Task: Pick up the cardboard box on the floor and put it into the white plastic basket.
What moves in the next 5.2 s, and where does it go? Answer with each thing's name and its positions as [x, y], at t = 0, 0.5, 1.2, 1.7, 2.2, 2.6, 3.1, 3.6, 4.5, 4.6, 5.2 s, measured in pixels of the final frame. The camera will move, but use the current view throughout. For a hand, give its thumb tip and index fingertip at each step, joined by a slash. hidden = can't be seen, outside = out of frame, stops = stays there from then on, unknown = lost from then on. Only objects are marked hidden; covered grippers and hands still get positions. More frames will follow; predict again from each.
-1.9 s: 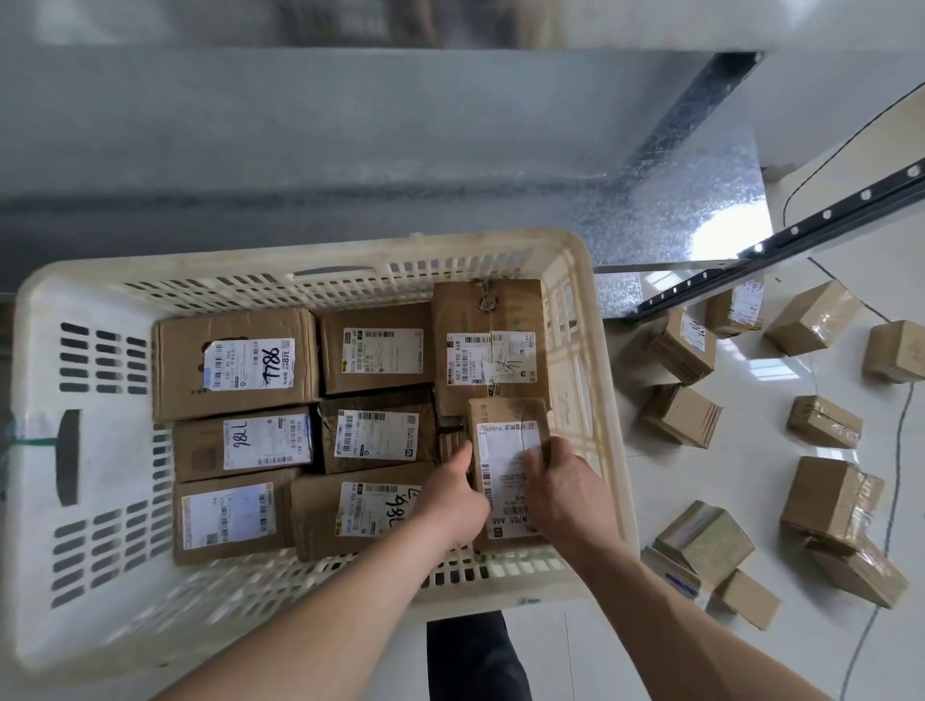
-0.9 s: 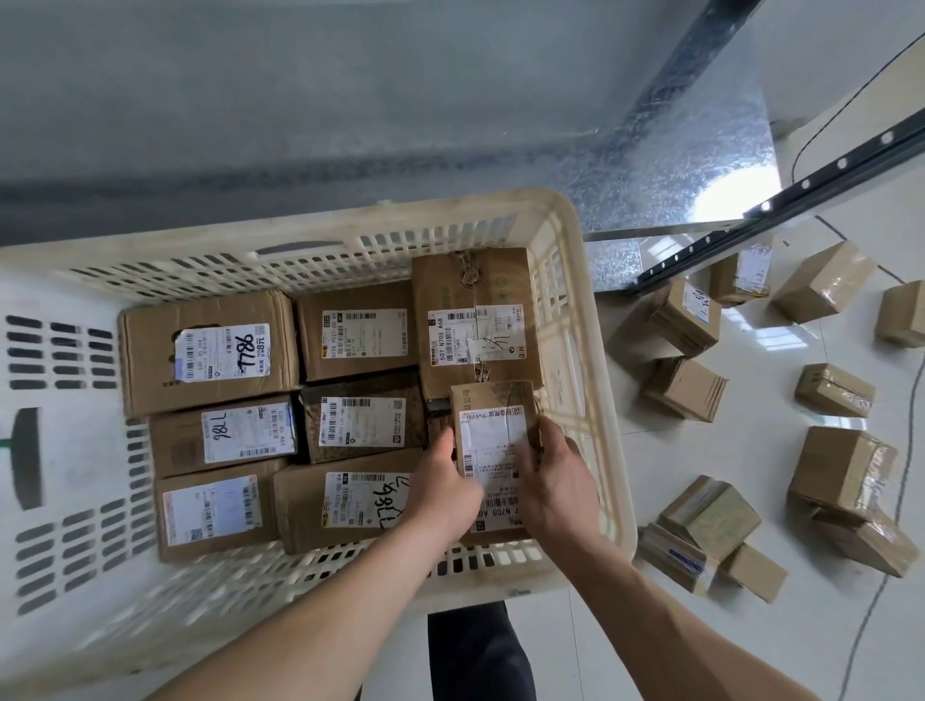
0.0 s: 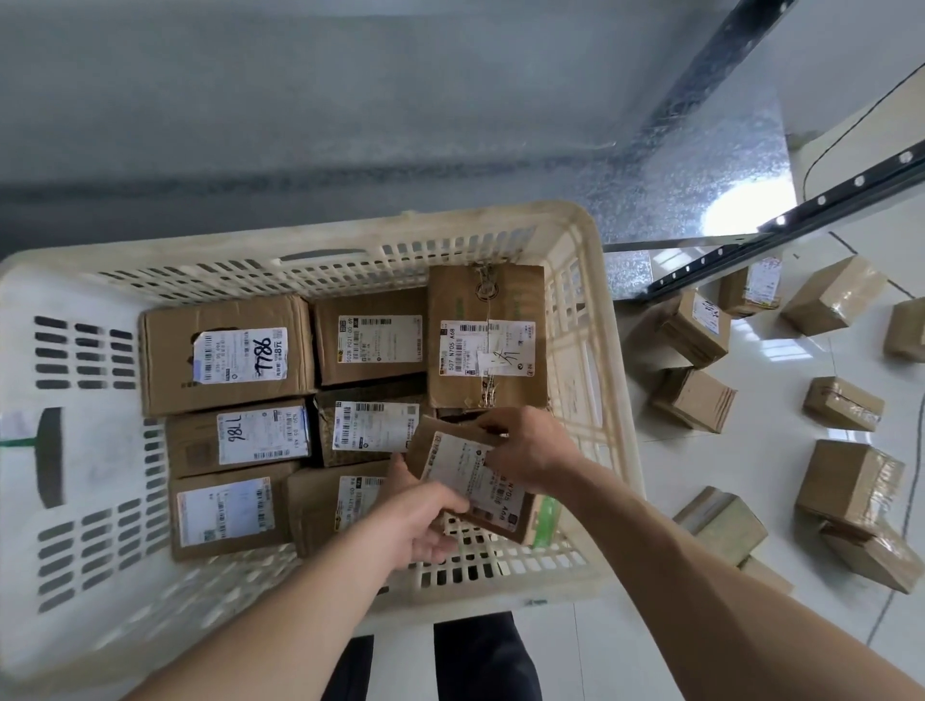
cardboard box with green tape: [477, 480] [485, 452] [496, 449] [498, 447] [536, 490] [536, 490] [536, 490] [536, 490] [536, 490] [536, 490] hidden
left hand: [466, 515]/[425, 459] [458, 492]/[437, 482] [454, 467]/[429, 427] [470, 480]/[436, 428] [454, 488]/[422, 435] [436, 490]/[405, 414] outside/[430, 451] unknown
right hand: [501, 448]/[474, 435] [523, 435]/[507, 389] [555, 437]/[537, 373] [552, 440]/[522, 376] [571, 457]/[530, 385] [632, 504]/[581, 399] outside/[730, 527] unknown

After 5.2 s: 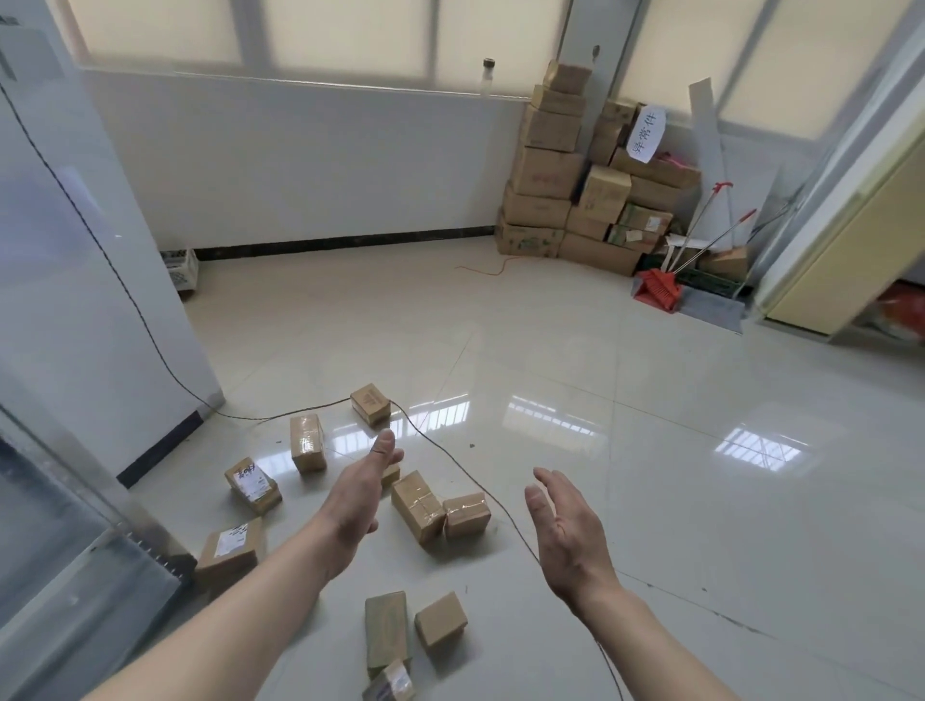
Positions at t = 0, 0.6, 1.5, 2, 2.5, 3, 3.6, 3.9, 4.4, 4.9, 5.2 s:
small cardboard box with blue-marked label: [465, 515] [465, 515] [465, 515] [465, 515] [465, 515] [468, 519] [482, 550] [480, 543] [460, 485] [414, 435] [388, 449]
left hand: [384, 430]/[405, 449] [448, 355]/[454, 384] [455, 366]/[466, 383] [448, 412]/[453, 431] [446, 472]/[448, 490] [449, 485]/[446, 505] [454, 514]/[453, 535] [455, 510]/[468, 521] [426, 465]/[445, 468] [372, 430]/[395, 428] [340, 463]/[366, 449]
right hand: [529, 485]/[532, 467] [540, 406]/[535, 399] [536, 375]/[531, 375] [507, 417]/[503, 420] [486, 473]/[487, 476] [480, 494]/[481, 499] [489, 511]/[491, 519] [487, 506]/[492, 522] [469, 446]/[475, 464] [422, 382]/[413, 401] [395, 387]/[390, 413]

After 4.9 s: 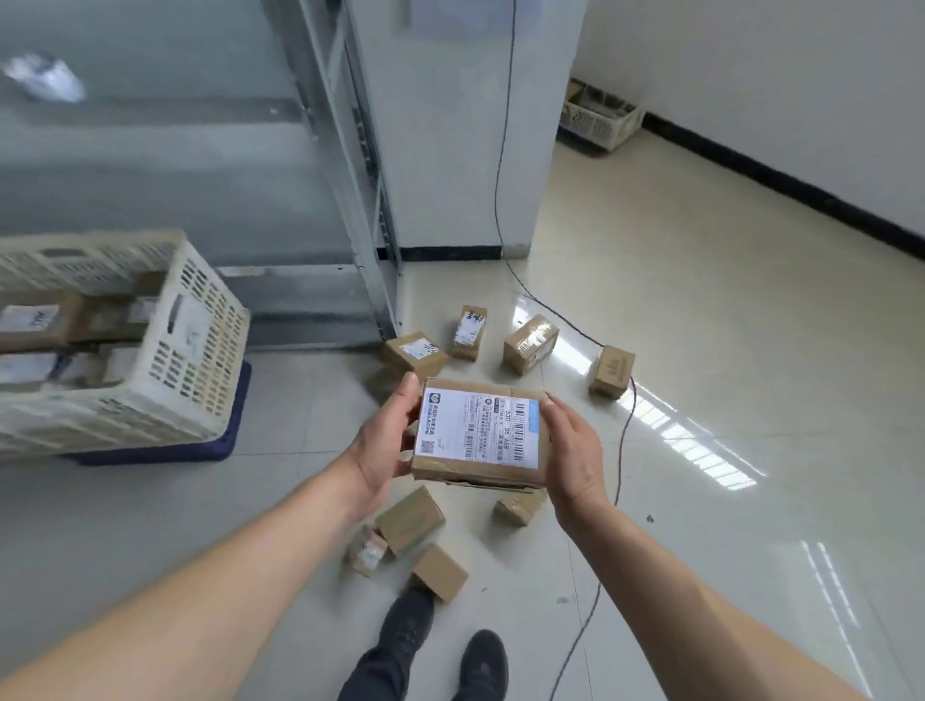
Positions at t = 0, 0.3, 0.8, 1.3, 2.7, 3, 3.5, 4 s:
small cardboard box with blue-marked label: [481, 434] [340, 423] outside outside outside outside [96, 295] [114, 304]
left hand: [413, 376]/[457, 403] [235, 358]/[322, 380] outside outside outside outside [73, 281]/[88, 285] [91, 309]/[102, 299]
right hand: [537, 395]/[516, 402] [416, 355]/[398, 378] [39, 377]/[27, 435] outside outside [8, 292]/[30, 292] [103, 299]/[112, 305] [113, 303]/[133, 299]

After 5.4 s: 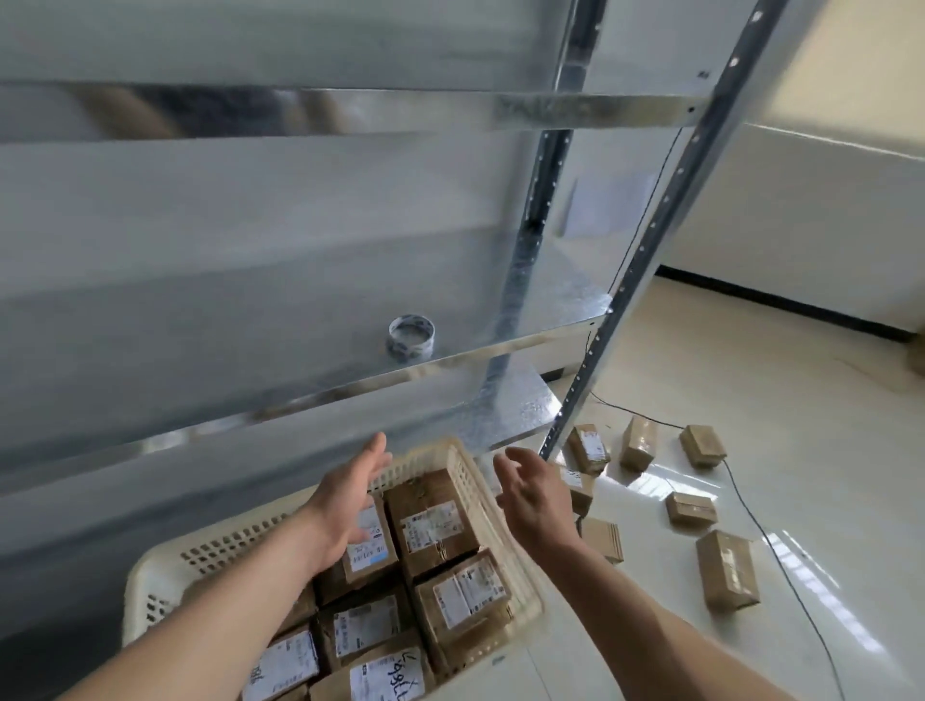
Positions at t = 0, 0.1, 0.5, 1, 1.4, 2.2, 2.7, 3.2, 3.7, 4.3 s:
left hand: [381, 430]/[393, 449] [422, 427]/[430, 446] [643, 454]/[614, 460] [875, 483]/[812, 486] [924, 459]/[881, 473] outside outside [849, 492]/[819, 501] [765, 532]/[743, 526] [741, 540]/[731, 555]
right hand: [495, 448]/[497, 451] [537, 452]/[536, 454] [755, 500]/[734, 498] outside outside outside outside [907, 570]/[892, 577] [779, 591]/[778, 603] [776, 597]/[770, 599]

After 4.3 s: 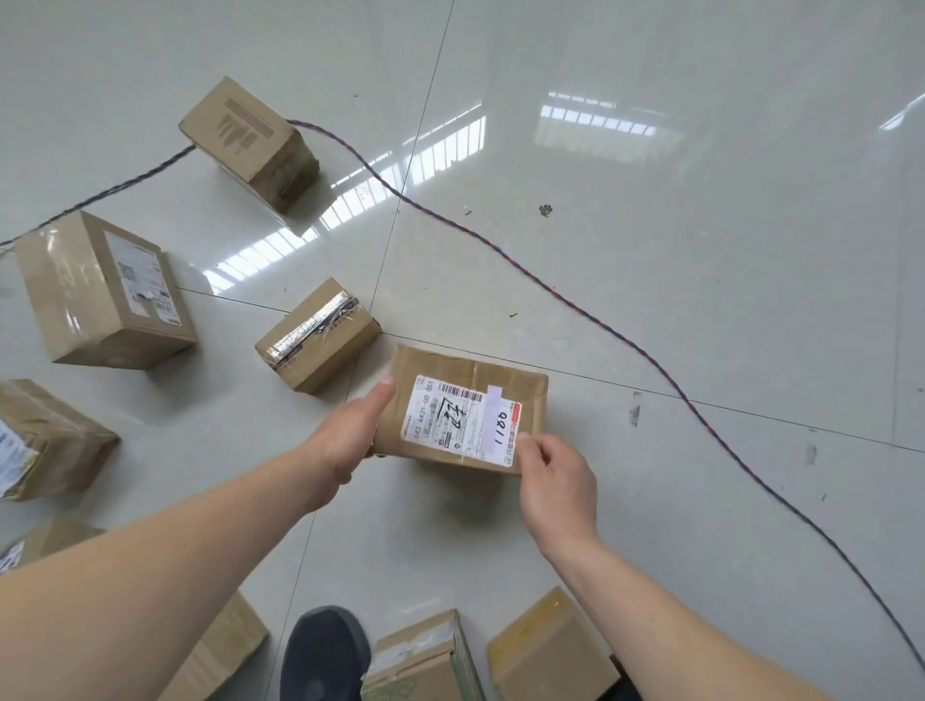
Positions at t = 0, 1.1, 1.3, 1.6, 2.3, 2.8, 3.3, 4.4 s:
cardboard box with red-marked 1100 label: [462, 411] [385, 526] hidden hidden hidden hidden hidden hidden

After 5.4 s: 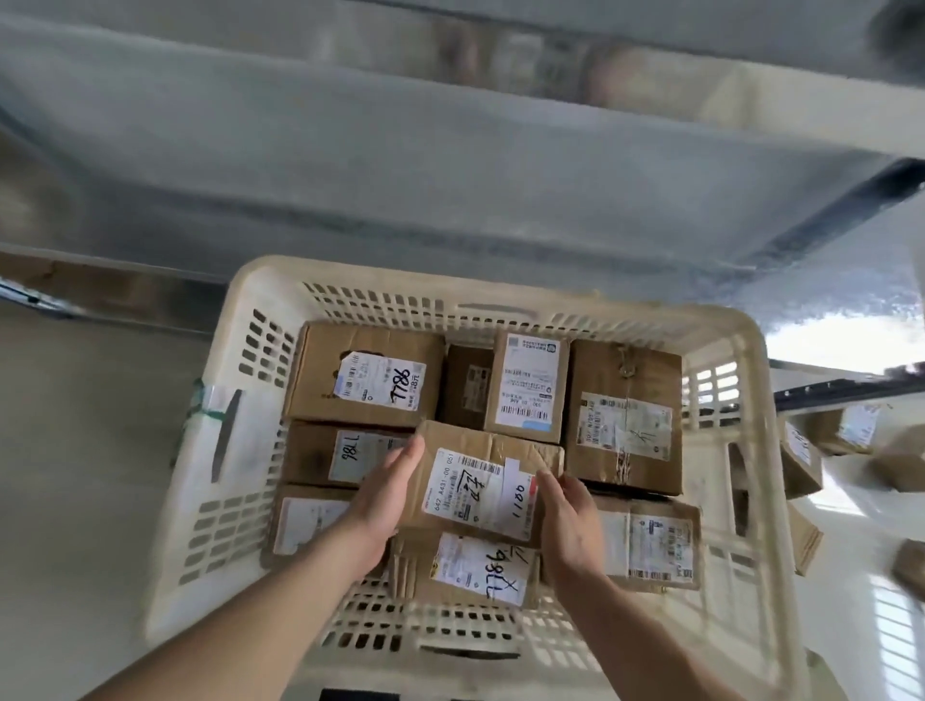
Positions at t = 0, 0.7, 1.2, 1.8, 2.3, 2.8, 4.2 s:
small cardboard box with blue-marked label: [528, 384] [528, 384] [528, 384] [523, 383] [500, 391] [518, 369] [518, 369]
cardboard box with red-marked 1100 label: [480, 487] [479, 506] [459, 573] [461, 575] [461, 575] [461, 575] [491, 472]
left hand: [426, 425]/[430, 435] [424, 444]/[424, 483] [417, 466]/[403, 476] [482, 372]/[502, 399] [443, 374]/[460, 397] [470, 325]/[490, 345] [434, 385]/[439, 412]
right hand: [535, 464]/[528, 486] [528, 497]/[556, 475] [515, 508]/[558, 483] [530, 401]/[558, 391] [521, 400]/[564, 361] [533, 410]/[555, 374] [561, 420]/[556, 428]

